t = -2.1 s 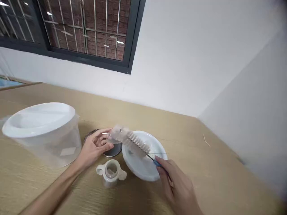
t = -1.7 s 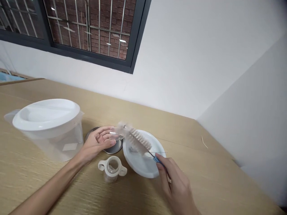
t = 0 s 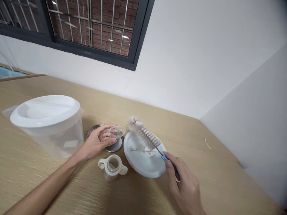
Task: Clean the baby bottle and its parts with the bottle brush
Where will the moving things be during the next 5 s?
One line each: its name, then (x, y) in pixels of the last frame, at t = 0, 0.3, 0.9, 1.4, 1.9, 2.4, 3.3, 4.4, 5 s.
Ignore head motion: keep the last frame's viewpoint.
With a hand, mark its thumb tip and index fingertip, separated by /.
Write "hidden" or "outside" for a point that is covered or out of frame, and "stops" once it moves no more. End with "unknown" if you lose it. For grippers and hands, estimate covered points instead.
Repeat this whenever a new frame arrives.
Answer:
bottle brush with blue handle: (150, 140) (151, 141) (150, 140) (150, 141) (150, 141) (147, 142) (149, 141) (149, 141) (143, 145)
clear plastic bottle cap: (117, 132) (118, 134) (117, 132) (117, 134) (118, 135) (118, 136) (118, 137) (111, 138) (114, 137)
left hand: (116, 139)/(116, 126) (118, 140)/(117, 132) (114, 131)/(119, 139) (116, 133)/(118, 140) (119, 142)/(119, 130) (119, 144)/(118, 130) (120, 143)/(118, 132) (119, 147)/(116, 133) (119, 146)/(111, 126)
right hand: (168, 163)/(164, 154) (168, 164)/(164, 155) (167, 165)/(163, 155) (167, 162)/(163, 153) (167, 164)/(164, 155) (165, 164)/(161, 155) (166, 163)/(162, 154) (166, 163)/(162, 155) (163, 166)/(157, 156)

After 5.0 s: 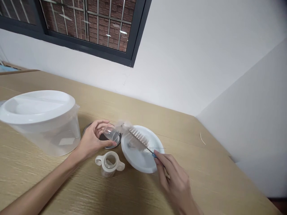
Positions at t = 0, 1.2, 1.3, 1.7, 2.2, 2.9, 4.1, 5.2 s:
bottle brush with blue handle: (140, 142) (144, 141) (138, 144) (141, 142) (150, 136) (148, 138) (144, 142) (143, 139)
clear plastic bottle cap: (111, 134) (114, 132) (114, 134) (114, 133) (115, 135) (111, 129) (112, 125) (113, 127)
left hand: (116, 143)/(109, 123) (116, 144)/(112, 124) (116, 144)/(113, 125) (117, 143)/(112, 120) (118, 146)/(116, 129) (112, 135)/(111, 121) (108, 126)/(112, 124) (110, 127)/(113, 119)
right hand: (159, 162)/(154, 152) (163, 162)/(159, 153) (160, 164)/(155, 154) (162, 164)/(158, 154) (167, 160)/(165, 151) (164, 160)/(161, 151) (160, 165)/(158, 155) (159, 162)/(155, 153)

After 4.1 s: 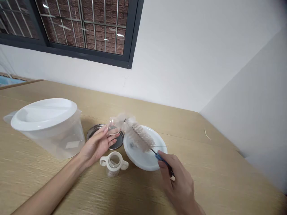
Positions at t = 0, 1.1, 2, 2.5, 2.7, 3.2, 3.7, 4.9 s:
bottle brush with blue handle: (144, 141) (144, 138) (146, 137) (146, 137) (145, 138) (149, 135) (141, 141) (139, 150)
clear plastic bottle cap: (113, 127) (114, 128) (114, 128) (113, 128) (114, 129) (112, 129) (110, 129) (116, 138)
left hand: (109, 127)/(113, 125) (111, 129)/(114, 121) (111, 130)/(112, 118) (109, 127)/(112, 120) (110, 128)/(111, 123) (111, 129)/(113, 122) (111, 129)/(111, 123) (118, 147)/(118, 132)
right hand: (161, 162)/(158, 152) (161, 159)/(156, 151) (162, 158)/(158, 150) (162, 158)/(158, 149) (162, 160)/(157, 150) (165, 157)/(162, 149) (161, 160)/(157, 153) (156, 163)/(153, 158)

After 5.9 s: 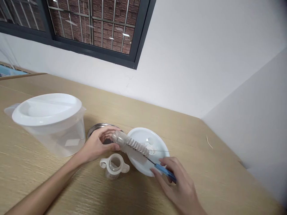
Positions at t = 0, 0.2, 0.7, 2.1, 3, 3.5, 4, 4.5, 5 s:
bottle brush with blue handle: (141, 153) (142, 153) (141, 158) (143, 155) (143, 157) (144, 158) (142, 157) (144, 158) (137, 145)
clear plastic bottle cap: (118, 138) (118, 138) (118, 140) (119, 139) (119, 140) (119, 141) (118, 140) (119, 141) (111, 132)
left hand: (121, 148)/(121, 132) (121, 145)/(121, 132) (121, 150)/(121, 133) (123, 148)/(121, 133) (121, 147)/(122, 134) (122, 150)/(122, 137) (122, 147)/(121, 135) (122, 148)/(122, 137) (118, 133)/(116, 133)
right hand: (158, 170)/(160, 163) (162, 170)/(160, 166) (161, 169)/(160, 179) (162, 169)/(162, 169) (161, 171)/(161, 170) (161, 172)/(164, 170) (159, 170)/(161, 170) (159, 172)/(159, 167) (171, 168)/(173, 162)

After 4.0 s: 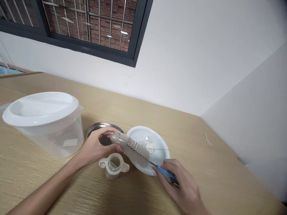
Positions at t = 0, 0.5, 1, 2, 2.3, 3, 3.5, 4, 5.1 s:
bottle brush with blue handle: (142, 155) (143, 157) (137, 143) (138, 143) (138, 143) (139, 147) (139, 144) stops
clear plastic bottle cap: (117, 139) (118, 140) (110, 131) (112, 131) (112, 131) (114, 133) (114, 133) (113, 132) (111, 130)
left hand: (121, 146)/(120, 134) (122, 147)/(121, 136) (117, 132)/(115, 132) (116, 135)/(113, 126) (117, 134)/(114, 128) (117, 139)/(115, 127) (116, 139)/(114, 126) (116, 137)/(113, 125) (113, 135)/(111, 125)
right hand: (159, 169)/(161, 168) (159, 171)/(159, 165) (171, 166)/(173, 160) (168, 160)/(170, 153) (166, 162)/(165, 155) (166, 162)/(164, 163) (170, 159)/(165, 163) (168, 160)/(164, 169) (172, 160)/(169, 151)

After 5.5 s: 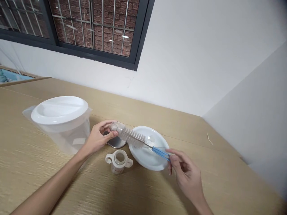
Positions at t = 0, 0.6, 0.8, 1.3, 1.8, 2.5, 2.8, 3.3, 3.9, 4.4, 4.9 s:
left hand: (118, 131)/(116, 122) (118, 133)/(115, 123) (119, 132)/(115, 123) (119, 134)/(116, 123) (120, 136)/(118, 125) (118, 130)/(117, 127) (119, 132)/(116, 126) (121, 136)/(118, 126) (121, 136)/(117, 125) (119, 132)/(115, 125) (121, 135)/(118, 125)
right hand: (170, 155)/(167, 156) (171, 155)/(170, 155) (174, 155)/(172, 152) (171, 151)/(167, 165) (170, 152)/(169, 165) (167, 156)/(170, 150) (171, 155)/(168, 155) (170, 155)/(167, 156) (171, 154)/(167, 161) (165, 157)/(167, 150) (166, 156)/(166, 151)

